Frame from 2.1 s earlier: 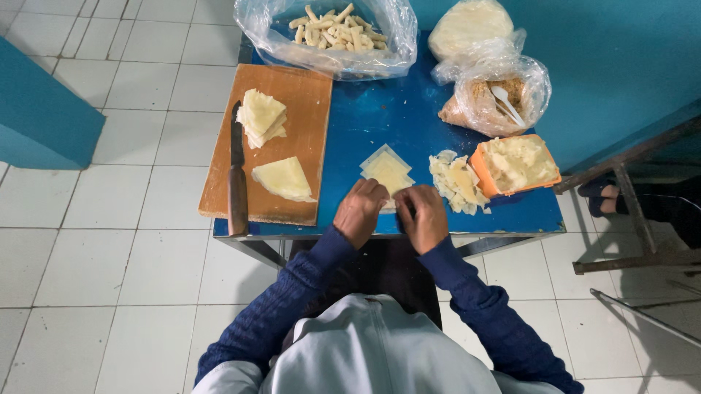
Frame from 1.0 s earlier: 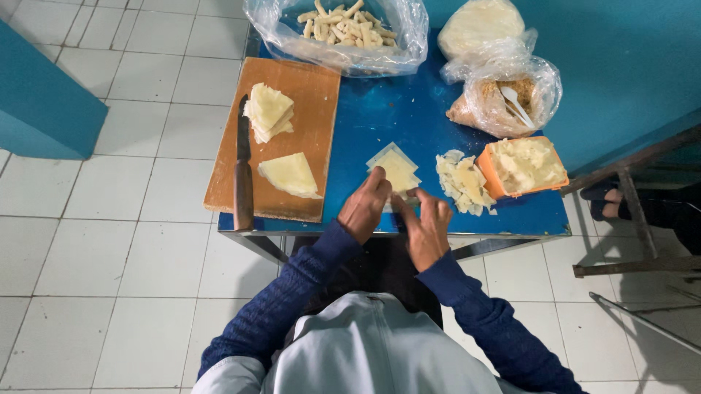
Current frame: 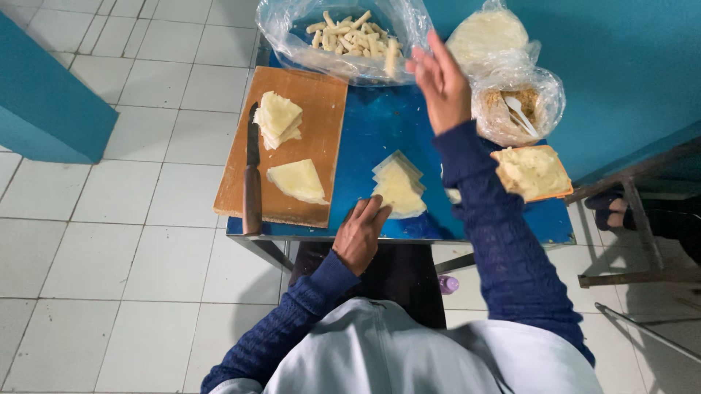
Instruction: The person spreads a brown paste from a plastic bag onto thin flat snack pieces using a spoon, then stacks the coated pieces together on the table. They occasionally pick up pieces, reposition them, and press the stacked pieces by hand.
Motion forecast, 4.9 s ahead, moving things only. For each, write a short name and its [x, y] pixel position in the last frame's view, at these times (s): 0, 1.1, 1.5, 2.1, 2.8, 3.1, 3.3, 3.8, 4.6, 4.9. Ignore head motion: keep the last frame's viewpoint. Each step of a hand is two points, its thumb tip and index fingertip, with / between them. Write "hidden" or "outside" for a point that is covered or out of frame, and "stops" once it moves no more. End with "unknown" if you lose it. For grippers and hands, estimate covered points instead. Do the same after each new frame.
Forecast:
white plastic spoon: [519, 113] [519, 113] [519, 113] [517, 108] [527, 104] [524, 107] [533, 106] [492, 140] [426, 195] [415, 203]
orange tub of pale paste: [532, 175] [535, 177] [549, 176] stops
left hand: [376, 226]/[388, 207] [368, 224]/[385, 207] [375, 214]/[373, 202] [379, 210]/[374, 206] [377, 210]/[375, 209] [375, 209]/[376, 208] [379, 209]/[377, 207] [380, 210]/[382, 200] [379, 204]/[376, 182] [383, 202]/[380, 176]
right hand: [418, 74]/[431, 38] [563, 161]/[555, 164] [570, 156]/[572, 152] [523, 114]/[524, 111] [533, 102]/[530, 103] [525, 97]/[524, 98] [539, 106]/[540, 104] [521, 98]/[518, 101] [443, 199]/[439, 195] [435, 208]/[429, 202]

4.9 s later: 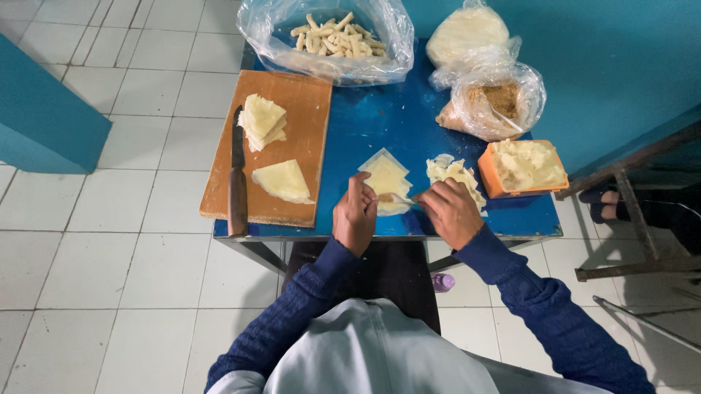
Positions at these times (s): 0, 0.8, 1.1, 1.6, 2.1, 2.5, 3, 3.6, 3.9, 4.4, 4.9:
thin pastry wrapper rolled with filling: [390, 199] [390, 199] [391, 201] [388, 204] [392, 202] [389, 200] [387, 201] [388, 196] [388, 186] [384, 171] hidden
white plastic spoon: [402, 200] [520, 89] [513, 122] stops
left hand: [372, 201]/[367, 175] [377, 215]/[380, 188] [378, 214]/[381, 191] [382, 221]/[383, 197] [385, 213]/[384, 201] [382, 197]/[382, 196] [385, 198]/[383, 195] [380, 199]/[378, 191] [375, 209]/[374, 189] [370, 217]/[380, 200] [368, 214]/[380, 199]
right hand: [423, 205]/[417, 199] [516, 105]/[518, 107] [410, 208]/[417, 201] [404, 209]/[402, 197] [400, 199]/[403, 196] [395, 201]/[393, 195] [393, 204]/[394, 198] [401, 213]/[390, 191] [401, 191]/[382, 167] [387, 169]/[383, 132] [511, 76]/[508, 77]

